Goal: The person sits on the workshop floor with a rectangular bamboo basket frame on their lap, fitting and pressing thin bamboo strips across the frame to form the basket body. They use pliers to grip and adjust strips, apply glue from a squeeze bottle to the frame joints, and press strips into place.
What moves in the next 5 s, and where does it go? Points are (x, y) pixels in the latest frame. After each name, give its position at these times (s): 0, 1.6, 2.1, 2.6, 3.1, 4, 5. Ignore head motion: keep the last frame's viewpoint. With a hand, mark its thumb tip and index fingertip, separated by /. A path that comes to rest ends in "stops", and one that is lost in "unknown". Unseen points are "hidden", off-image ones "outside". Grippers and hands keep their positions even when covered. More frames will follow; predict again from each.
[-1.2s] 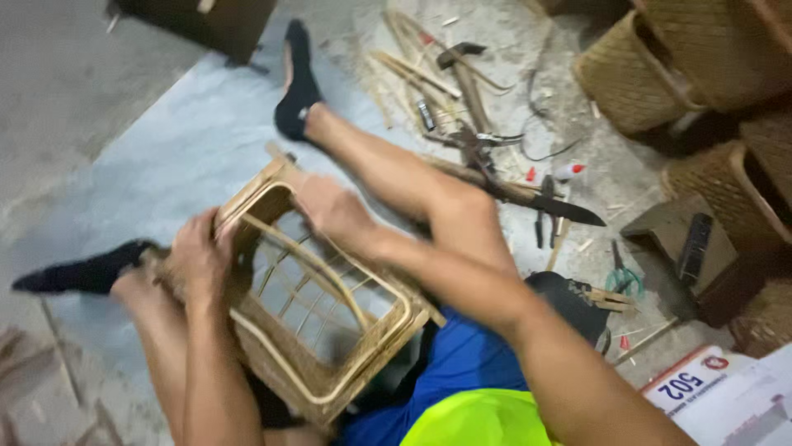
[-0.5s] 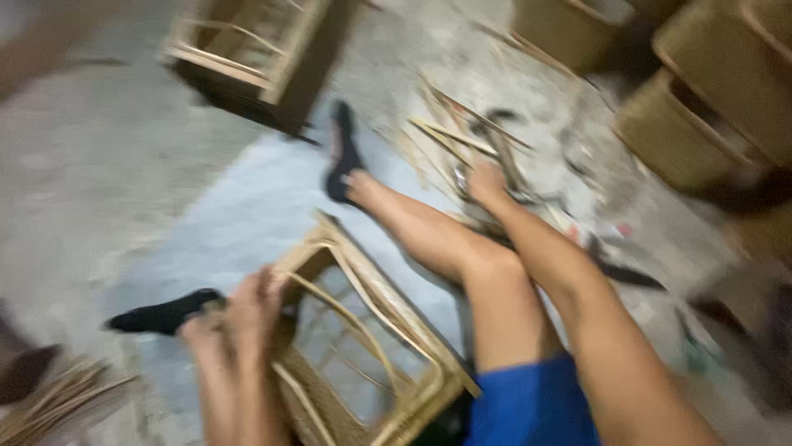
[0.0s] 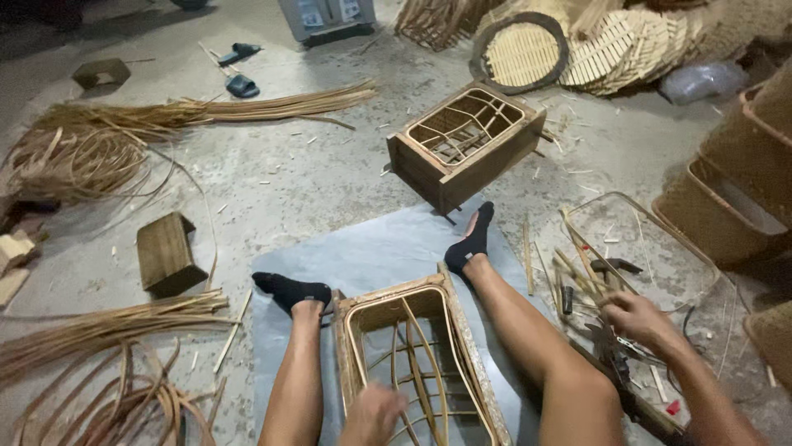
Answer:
rectangular bamboo basket in wooden frame: (415, 365) (416, 397) (412, 373) (417, 373) (420, 375) (421, 372) (417, 366)
long pale bamboo strip: (592, 282) hidden (424, 377) (415, 367) (399, 419) stops
left hand: (399, 404)/(402, 402) outside outside outside (416, 432)/(409, 424) (378, 396)/(367, 373) (357, 287)/(356, 289)

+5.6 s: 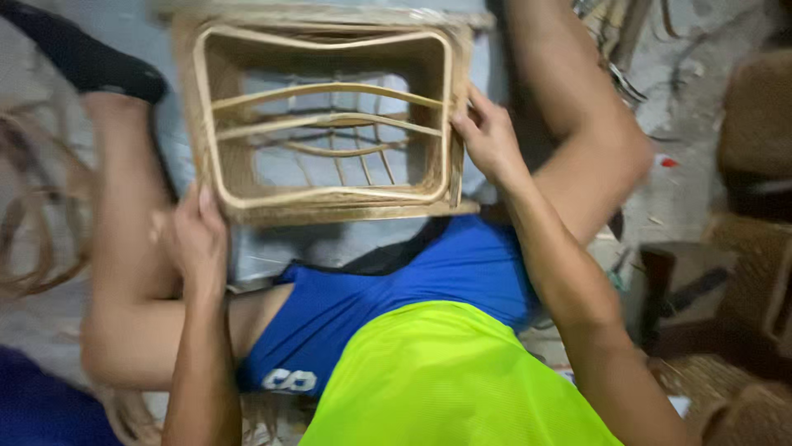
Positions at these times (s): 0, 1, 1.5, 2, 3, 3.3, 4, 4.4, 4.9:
rectangular bamboo basket in wooden frame: (328, 118) (339, 152) (344, 160) (343, 159) (310, 157) (307, 152) (311, 142) (320, 145) (341, 131)
flat dark metal bar: hidden hidden hidden hidden hidden hidden (486, 193) (502, 223) (475, 196)
left hand: (206, 191)/(201, 180) (365, 251)/(353, 209) (361, 252)/(356, 224) (363, 248)/(353, 217) (345, 257)/(328, 242) (346, 249)/(333, 228) (369, 237)/(354, 220) (369, 245)/(355, 225) (370, 222)/(365, 209)
right hand: (450, 118)/(452, 83) (387, 249)/(367, 202) (395, 246)/(376, 216) (395, 246)/(377, 216) (519, 178)/(530, 172) (503, 159)/(518, 143) (470, 220)/(445, 205) (492, 271)/(459, 253) (434, 210)/(420, 194)

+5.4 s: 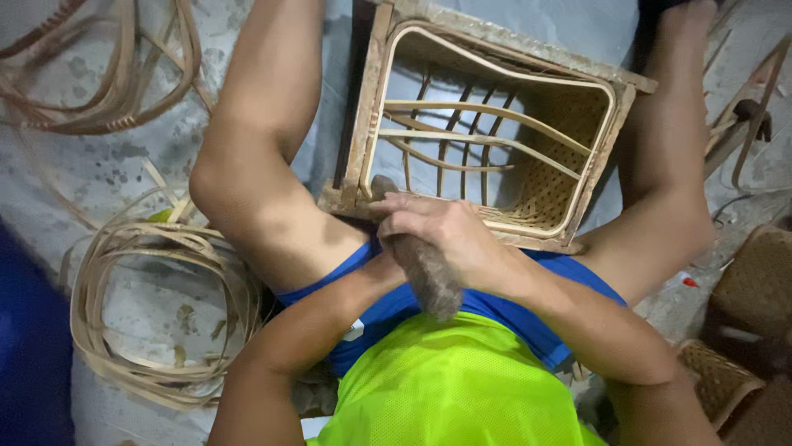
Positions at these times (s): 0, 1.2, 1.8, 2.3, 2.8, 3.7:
rectangular bamboo basket in wooden frame: (485, 130) (409, 140) (412, 144) (404, 144) (456, 146) (459, 160)
flat dark metal bar: (417, 251) (596, 301) hidden hidden hidden hidden
short thin bamboo strip: hidden hidden (760, 114) (751, 110) (663, 137) (482, 192)
left hand: (462, 217)/(465, 207) (396, 236)/(393, 214) (387, 208)/(388, 181) (386, 244)/(392, 217) (436, 253)/(441, 228) (454, 258)/(448, 236)
right hand: (420, 238)/(401, 219) (620, 263)/(628, 269) (686, 157)/(683, 152) (689, 148)/(707, 117) (676, 123)/(691, 101) (521, 134)/(523, 115)

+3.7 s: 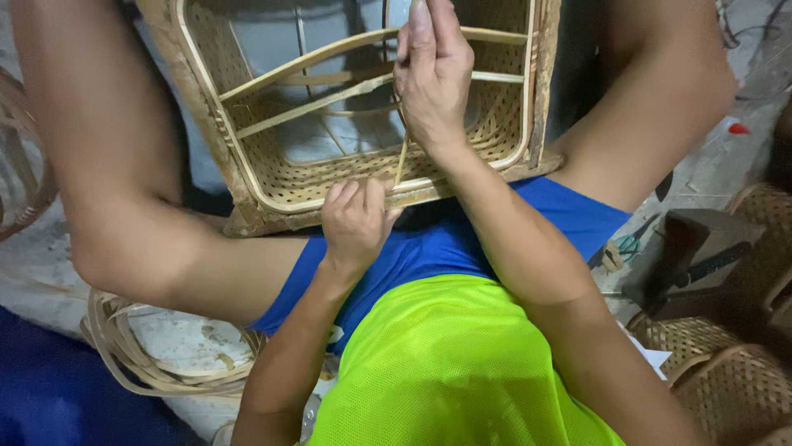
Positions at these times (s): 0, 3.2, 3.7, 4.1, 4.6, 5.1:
rectangular bamboo basket in wooden frame: (365, 87) (370, 67) (360, 67) (347, 90) (361, 68) (380, 65)
short thin bamboo strip: (406, 118) (388, 75) (389, 72) (399, 93) (408, 66) (408, 66)
left hand: (405, 208)/(387, 187) outside outside outside (207, 5)/outside outside
right hand: (420, 19)/outside (372, 39)/outside (370, 28)/outside (381, 25)/outside outside outside

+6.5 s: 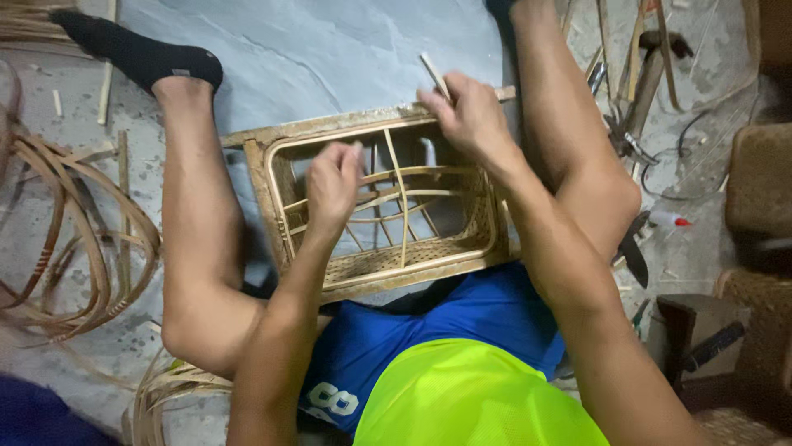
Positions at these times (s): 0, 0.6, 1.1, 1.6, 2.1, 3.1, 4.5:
short thin bamboo strip: (402, 196) (402, 196) (397, 197) (399, 203) (397, 202) (398, 200) (409, 179)
short flat pale bamboo strip: (460, 118) (496, 154) (496, 154) (496, 154) (496, 154) (496, 154) (343, 204)
left hand: (352, 144)/(353, 155) (366, 143)/(374, 115) (356, 144)/(373, 130) (354, 158)/(372, 139) (366, 136)/(362, 120) (363, 125)/(377, 133) (310, 137)/(297, 123)
right hand: (436, 97)/(448, 99) (406, 154)/(419, 127) (381, 182)/(391, 143) (390, 182)/(394, 145) (382, 177)/(390, 141) (390, 161)/(396, 136) (340, 161)/(341, 134)

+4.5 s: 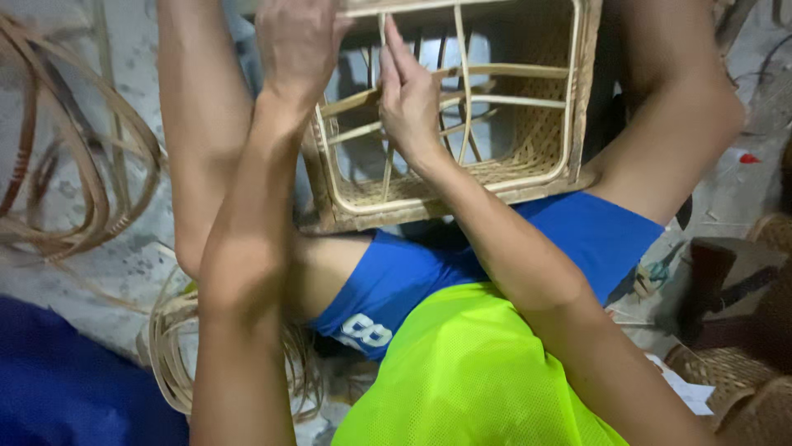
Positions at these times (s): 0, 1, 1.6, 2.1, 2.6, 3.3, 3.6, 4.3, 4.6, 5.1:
rectangular bamboo basket in wooden frame: (445, 99) (436, 131) (434, 131) (433, 105) (419, 107) (404, 107) (408, 106) (420, 120) (410, 120) (436, 109)
short thin bamboo strip: (467, 84) (457, 127) (464, 116) stops
short flat pale bamboo strip: (390, 109) (374, 130) stops
short flat bamboo strip: hidden hidden outside (569, 99) (522, 95) (502, 94) (501, 95) (456, 103) (439, 98) (491, 81)
left hand: (346, 18)/outside (339, 50)/(333, 0) (347, 70)/(336, 20) (482, 189)/(493, 179) (508, 185)/(495, 184) (504, 180)/(489, 187) (502, 179)/(488, 182) (465, 168)/(446, 171) (443, 159)/(421, 167) (493, 137)/(479, 143)
right hand: (383, 55)/(386, 18) (468, 24)/outside outside outside (527, 67)/(549, 26) (499, 66)/(514, 21) (500, 62)/(509, 24) (682, 179)/(678, 175) (654, 208)/(645, 213) (646, 143)/(651, 129)

